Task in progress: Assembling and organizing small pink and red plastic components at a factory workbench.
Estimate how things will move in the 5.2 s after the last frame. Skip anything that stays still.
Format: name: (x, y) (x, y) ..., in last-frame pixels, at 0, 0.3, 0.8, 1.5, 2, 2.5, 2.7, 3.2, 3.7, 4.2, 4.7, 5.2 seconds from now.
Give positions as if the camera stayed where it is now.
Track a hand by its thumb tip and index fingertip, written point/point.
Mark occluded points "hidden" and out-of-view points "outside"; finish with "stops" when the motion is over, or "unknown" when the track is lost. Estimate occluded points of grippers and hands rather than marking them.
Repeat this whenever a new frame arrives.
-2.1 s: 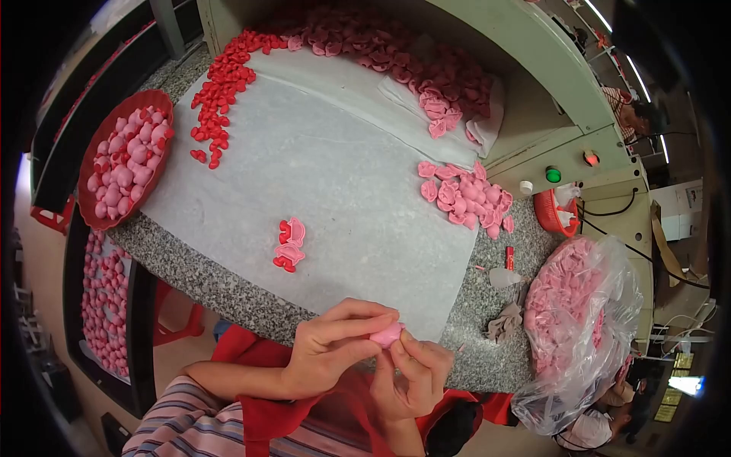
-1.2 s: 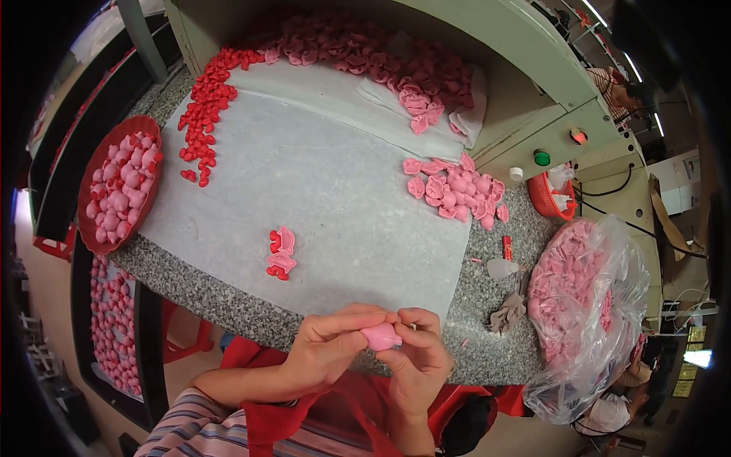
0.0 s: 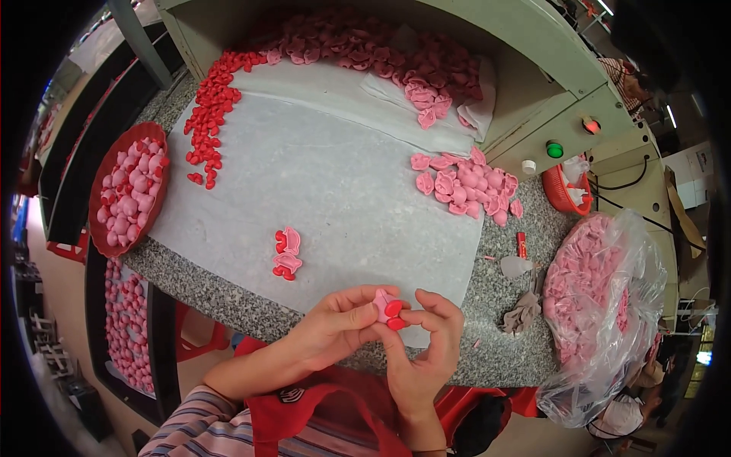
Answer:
pink toy figure with red feet: (388, 310) (381, 316) (379, 318) (386, 331) (383, 330) (400, 345) (397, 344) (391, 321) (391, 311) (377, 304) (374, 303) (382, 308)
left hand: (369, 304)/(392, 285) (368, 320)/(391, 292) (365, 328)/(384, 303) (382, 347)/(394, 323) (374, 340)/(391, 320) (397, 355)/(409, 330) (393, 355)/(406, 331) (376, 321)/(403, 317) (368, 310)/(376, 320) (351, 301)/(385, 291) (350, 309)/(383, 291) (364, 314)/(390, 298)
right hand: (380, 326)/(407, 312) (379, 330)/(399, 317) (375, 334)/(394, 317) (335, 344)/(386, 281) (347, 327)/(378, 289) (371, 358)/(394, 310) (369, 361)/(390, 310) (353, 330)/(392, 285) (351, 318)/(395, 281) (374, 322)/(393, 322) stops

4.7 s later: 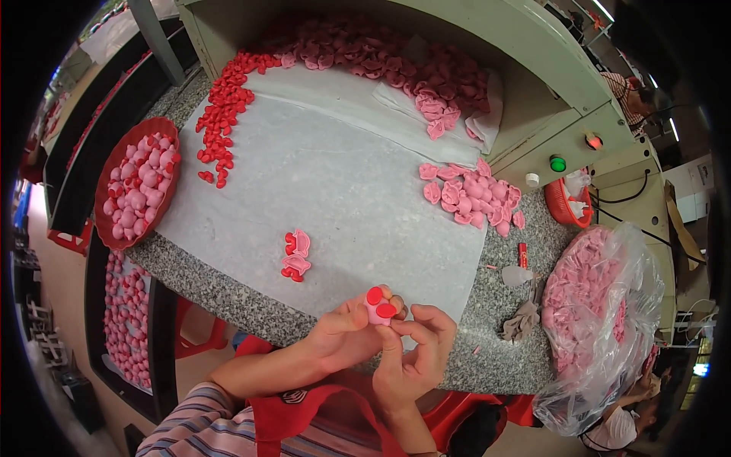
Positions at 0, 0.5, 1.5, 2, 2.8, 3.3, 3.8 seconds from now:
pink toy figure with red feet: (380, 306) (388, 311) (396, 316) (398, 324) (398, 317) stops
left hand: (357, 311)/(389, 295) (371, 317)/(395, 302) (395, 340)/(403, 297) (400, 347)/(399, 307) (403, 327)/(401, 293) (401, 336)/(408, 299) (397, 329)/(409, 304)
right hand: (379, 325)/(396, 325) (385, 326)/(400, 326) (411, 334)/(424, 313) (418, 329)/(411, 311) (411, 316)/(395, 300) (406, 354)/(427, 275) (374, 338)/(392, 264)

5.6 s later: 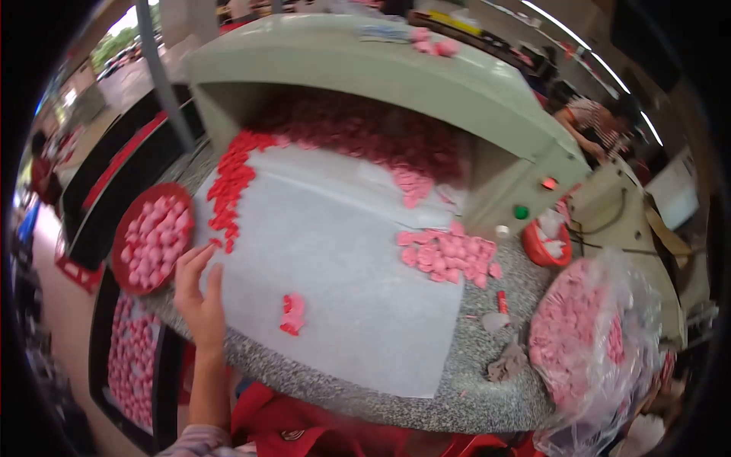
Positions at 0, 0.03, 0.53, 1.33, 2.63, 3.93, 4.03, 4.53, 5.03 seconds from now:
pink half shell with red feet: (294, 305) (294, 305) (293, 305) (382, 350) (360, 344) (367, 349) (367, 349) (364, 348) (361, 347)
translucent glue bottle: (495, 321) (495, 321) (495, 321) (497, 323) (380, 396) (386, 397) (387, 397) (393, 394) (399, 393)
left hand: (216, 268)/(210, 249) (225, 267)/(219, 248) (292, 296)/(293, 280) (375, 328)/(381, 336) (343, 331)/(365, 326) (349, 334)/(371, 330) (349, 334)/(371, 330) (343, 339)/(366, 330) (340, 339)/(361, 328)
right hand: (391, 456)/(380, 448) outside/(369, 451) (340, 371)/(338, 366) (487, 325)/(502, 320) (376, 392)/(390, 380) (382, 391)/(395, 379) (382, 391)/(395, 378) (388, 389)/(400, 375) (392, 388)/(406, 375)

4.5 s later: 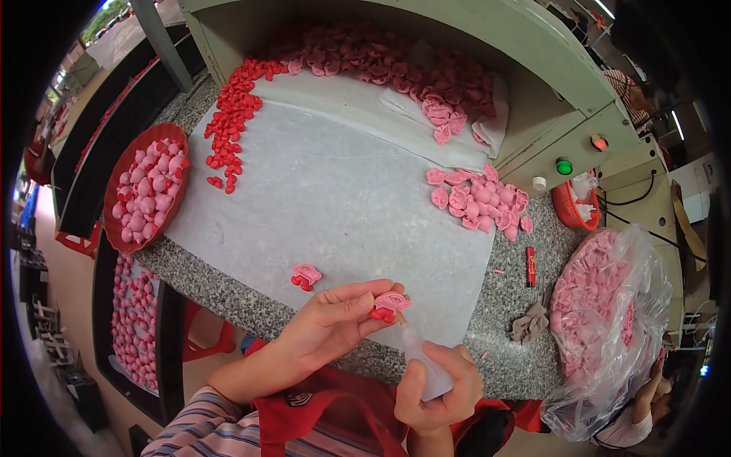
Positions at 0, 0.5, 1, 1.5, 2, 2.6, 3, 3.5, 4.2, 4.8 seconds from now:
pink half shell with red feet: (389, 306) (386, 305) (382, 299) (382, 296) (381, 294) (380, 292) (380, 293) (380, 294) (383, 300) (385, 300)
translucent glue bottle: (427, 369) (435, 368) (439, 363) (438, 363) (434, 362) (422, 367) (413, 374) stops
left hand: (365, 294)/(391, 283) (362, 294)/(385, 280) (357, 287)/(379, 274) unknown
right hand: (416, 357)/(433, 343) (421, 356)/(439, 343) (424, 354)/(442, 343) (425, 353)/(443, 343) (422, 354)/(440, 342) (410, 358)/(426, 345) (401, 364)/(417, 351) stops

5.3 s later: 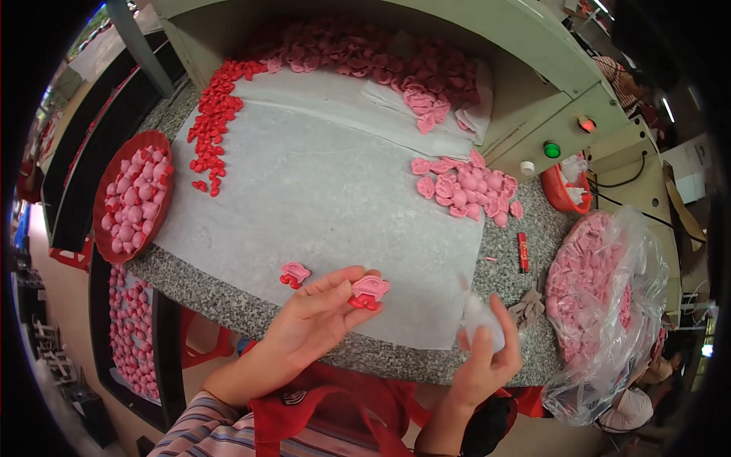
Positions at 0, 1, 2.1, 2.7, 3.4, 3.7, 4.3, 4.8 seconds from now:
pink half shell with red feet: (369, 291) (343, 285) (376, 290) (380, 301) (383, 319) (376, 318) (389, 325) (383, 327)
translucent glue bottle: (481, 323) (517, 285) stops
rounded pink half shell: hidden (450, 256) (412, 294) (390, 311) (389, 326) (381, 323) (392, 331) (387, 333)
left hand: (342, 284)/(363, 269) (314, 279)/(330, 263) (349, 283)/(373, 272) (361, 309)/(380, 285) (380, 342)/(387, 300) (370, 334)/(379, 303) (377, 348)/(387, 312) (381, 353)/(384, 312)
right hand: (478, 323)/(490, 301) (456, 249)/(459, 249) (411, 305)/(423, 283) (386, 321)/(402, 304) (390, 332)/(398, 323) (382, 334)/(389, 323) (382, 343)/(401, 316) (384, 344)/(398, 316)

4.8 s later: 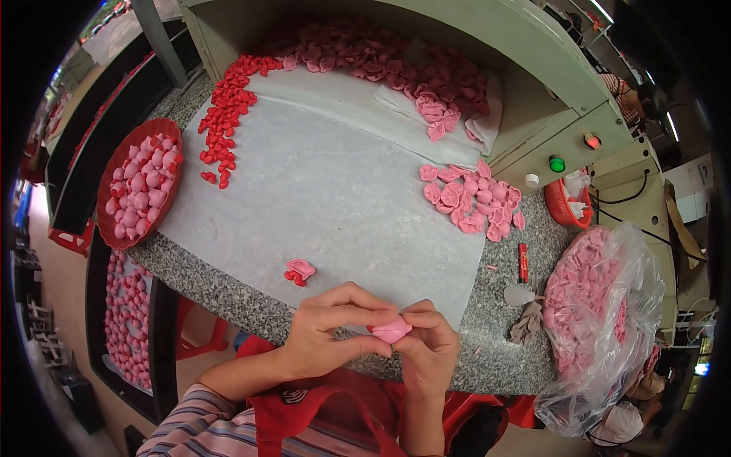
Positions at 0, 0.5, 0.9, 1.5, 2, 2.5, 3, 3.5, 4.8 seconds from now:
pink half shell with red feet: (388, 327) (393, 318) (391, 315) (391, 302) (386, 313) (389, 300) (384, 304) (379, 304) (375, 299)
rounded pink half shell: (392, 334) (397, 324) (393, 320) (383, 304) (377, 314) (382, 306) (380, 312) (375, 312) (373, 309)
left hand: (385, 353)/(391, 312) (387, 342)/(392, 312) (385, 330)/(401, 293) (374, 307)/(394, 285) (372, 326)/(393, 296) (375, 313)/(393, 295) (364, 315)/(391, 290) (363, 314)/(382, 297) (360, 312)/(392, 279)
right hand: (388, 344)/(403, 317) (395, 334)/(408, 307) (387, 327)/(401, 304) (383, 325)/(411, 305) (382, 328)/(401, 310) (379, 321)/(401, 303) (377, 325)/(403, 320) (378, 322)/(398, 319) (382, 318)/(398, 310)

